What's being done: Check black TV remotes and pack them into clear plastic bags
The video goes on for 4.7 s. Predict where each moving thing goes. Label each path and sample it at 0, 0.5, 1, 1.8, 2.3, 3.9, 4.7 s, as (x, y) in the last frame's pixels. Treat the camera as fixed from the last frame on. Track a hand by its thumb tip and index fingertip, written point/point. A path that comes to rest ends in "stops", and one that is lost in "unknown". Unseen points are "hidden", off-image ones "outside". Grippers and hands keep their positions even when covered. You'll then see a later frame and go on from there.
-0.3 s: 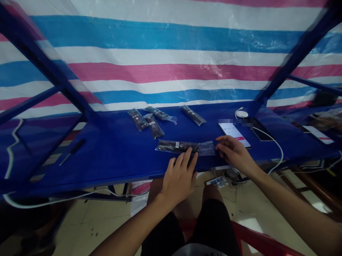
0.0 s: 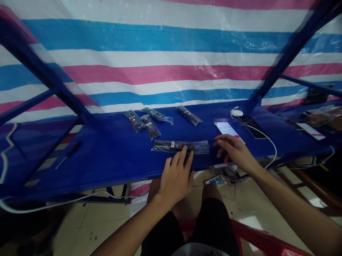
black TV remote: (174, 146) (174, 146) (176, 146) (179, 115) (179, 117) (207, 127) (174, 153)
clear plastic bag: (181, 147) (180, 147) (183, 147) (182, 117) (176, 113) (147, 128) (147, 131)
left hand: (193, 170)/(194, 152) (192, 170)/(193, 152) (167, 150)/(167, 136) (170, 108)/(167, 96) (173, 97)/(170, 83) (134, 128)/(130, 123) (189, 145)/(186, 149)
right hand: (216, 140)/(215, 140) (207, 143)/(208, 142) (208, 145)/(209, 144) (215, 131)/(211, 133) (202, 125)/(191, 131) (216, 135)/(215, 122) (186, 145)/(186, 139)

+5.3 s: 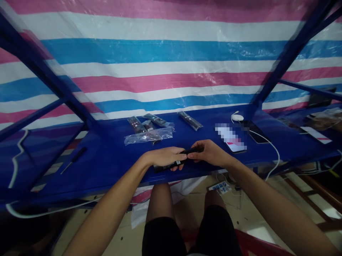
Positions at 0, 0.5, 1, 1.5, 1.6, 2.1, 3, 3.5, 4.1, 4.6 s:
black TV remote: (178, 159) (183, 154) (173, 157) (172, 157) (173, 157) (172, 157) (175, 157) (174, 157) (186, 149) (195, 136)
black battery cover: hidden (196, 152) (194, 146) (213, 141) (210, 142) (204, 143) (194, 159) (191, 157) hidden hidden
left hand: (192, 157)/(184, 164) (179, 160)/(184, 152) (165, 163)/(166, 148) (161, 162)/(162, 147) (161, 162)/(162, 147) (162, 162)/(163, 147) (163, 161)/(164, 149) (163, 161)/(164, 151) (160, 145)/(160, 134) (169, 143)/(169, 129)
right hand: (187, 157)/(190, 153) (191, 160)/(189, 150) (198, 149)/(194, 148) (213, 137)/(209, 138) (212, 138)/(209, 137) (207, 141)/(204, 138) (190, 163)/(182, 155) (185, 162)/(179, 153) (193, 152)/(192, 143) (200, 144)/(202, 134)

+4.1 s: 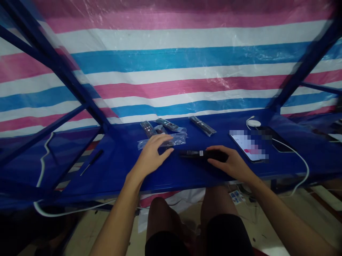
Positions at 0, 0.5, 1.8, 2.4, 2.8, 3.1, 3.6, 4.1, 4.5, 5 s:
black TV remote: (201, 154) (210, 142) (210, 150) (210, 146) (210, 144) (211, 144) (221, 139) (215, 147) (211, 149) (210, 148)
clear plastic bag: (163, 141) (164, 143) (164, 146) (166, 149) (165, 148) (166, 146) (170, 146) (171, 149) (168, 150) (164, 153)
left hand: (175, 150)/(175, 138) (183, 148)/(183, 134) (181, 151)/(188, 142) (189, 152)/(190, 135) (187, 147)/(189, 134) (187, 145)/(188, 131) (189, 149)/(190, 133) (192, 154)/(196, 138) (192, 155)/(196, 141) (190, 153)/(197, 138)
right hand: (209, 159)/(207, 149) (216, 150)/(218, 140) (218, 154)/(217, 147) (218, 154)/(218, 146) (218, 154)/(219, 146) (220, 153)/(222, 145) (236, 137)/(234, 142) (227, 147)/(226, 144) (221, 154)/(221, 147) (221, 150)/(221, 143)

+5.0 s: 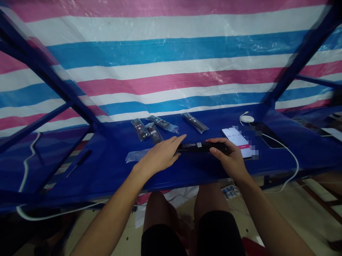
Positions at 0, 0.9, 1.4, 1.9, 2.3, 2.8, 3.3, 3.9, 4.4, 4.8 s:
black TV remote: (199, 147) (200, 146) (203, 151) (197, 152) (191, 156) (188, 159) (188, 159) (188, 159) (189, 161) (191, 165)
clear plastic bag: (152, 153) (161, 150) (153, 151) (164, 151) (152, 158) (148, 159) (155, 162) (154, 161) (150, 161) (155, 177)
left hand: (179, 153)/(186, 137) (181, 153)/(182, 142) (182, 151)/(186, 145) (181, 157)/(183, 145) (177, 165)/(180, 152) (178, 160)/(183, 156) (173, 157)/(176, 158) (175, 152)/(179, 156) (176, 170)/(179, 156) (185, 156)/(184, 153)
right hand: (209, 149)/(210, 142) (212, 151)/(216, 136) (213, 158)/(218, 155) (213, 160)/(220, 163) (203, 161)/(200, 156) (195, 165)/(192, 156) (196, 164)/(193, 156) (195, 165)/(192, 158) (197, 165)/(194, 158) (200, 153)/(198, 149)

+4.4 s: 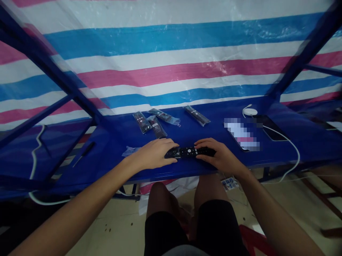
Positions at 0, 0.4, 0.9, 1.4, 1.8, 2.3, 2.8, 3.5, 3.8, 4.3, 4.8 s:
black TV remote: (190, 152) (192, 156) (195, 156) (187, 156) (183, 156) (166, 159) (164, 159) (156, 156) (159, 155) (161, 153) (157, 158)
clear plastic bag: (152, 152) (157, 167) (154, 166) (158, 158) (157, 159) (160, 160) (160, 160) (152, 158) (156, 156) (164, 152) (165, 157)
left hand: (177, 161)/(180, 148) (186, 147)/(185, 145) (188, 166)/(188, 155) (189, 162)/(191, 154) (188, 162)/(189, 152) (193, 176)/(197, 165) (189, 185)/(194, 178) (177, 165)/(175, 152) (175, 156)/(177, 152) (179, 147)/(178, 147) (190, 158)/(189, 160)
right hand: (198, 156)/(195, 149) (201, 144)/(199, 141) (208, 160)/(201, 148) (196, 164)/(190, 150) (200, 161)/(195, 154) (198, 163)/(193, 159) (193, 159)/(185, 156) (183, 153)/(178, 149) (184, 161)/(177, 151) (192, 148)/(184, 144) (203, 155)/(196, 146)

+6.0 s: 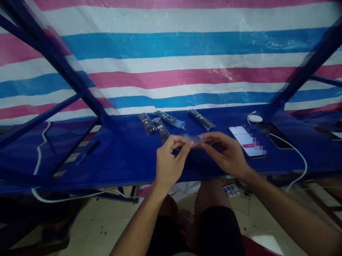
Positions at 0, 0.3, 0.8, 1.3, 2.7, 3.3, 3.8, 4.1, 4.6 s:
black TV remote: (197, 154) (189, 153) (189, 152) (189, 151) (187, 151) (186, 151) (185, 154) (191, 146) (201, 124)
clear plastic bag: (196, 148) (189, 155) (190, 154) (189, 153) (186, 150) (186, 149) (185, 152) (189, 145) (200, 123)
left hand: (192, 142)/(188, 144) (192, 173)/(191, 175) (190, 163)/(189, 166) (186, 159)/(185, 164) (185, 158)/(184, 162) (182, 159)/(182, 155) (178, 156)/(180, 155) (180, 157)/(179, 156) (182, 158)/(182, 158)
right hand: (203, 146)/(201, 139) (205, 174)/(200, 165) (198, 160)/(199, 166) (195, 157)/(197, 163) (191, 175)/(186, 152) (187, 171)/(185, 152) (184, 171)/(185, 153) (199, 154)/(194, 140) (207, 124)/(205, 120)

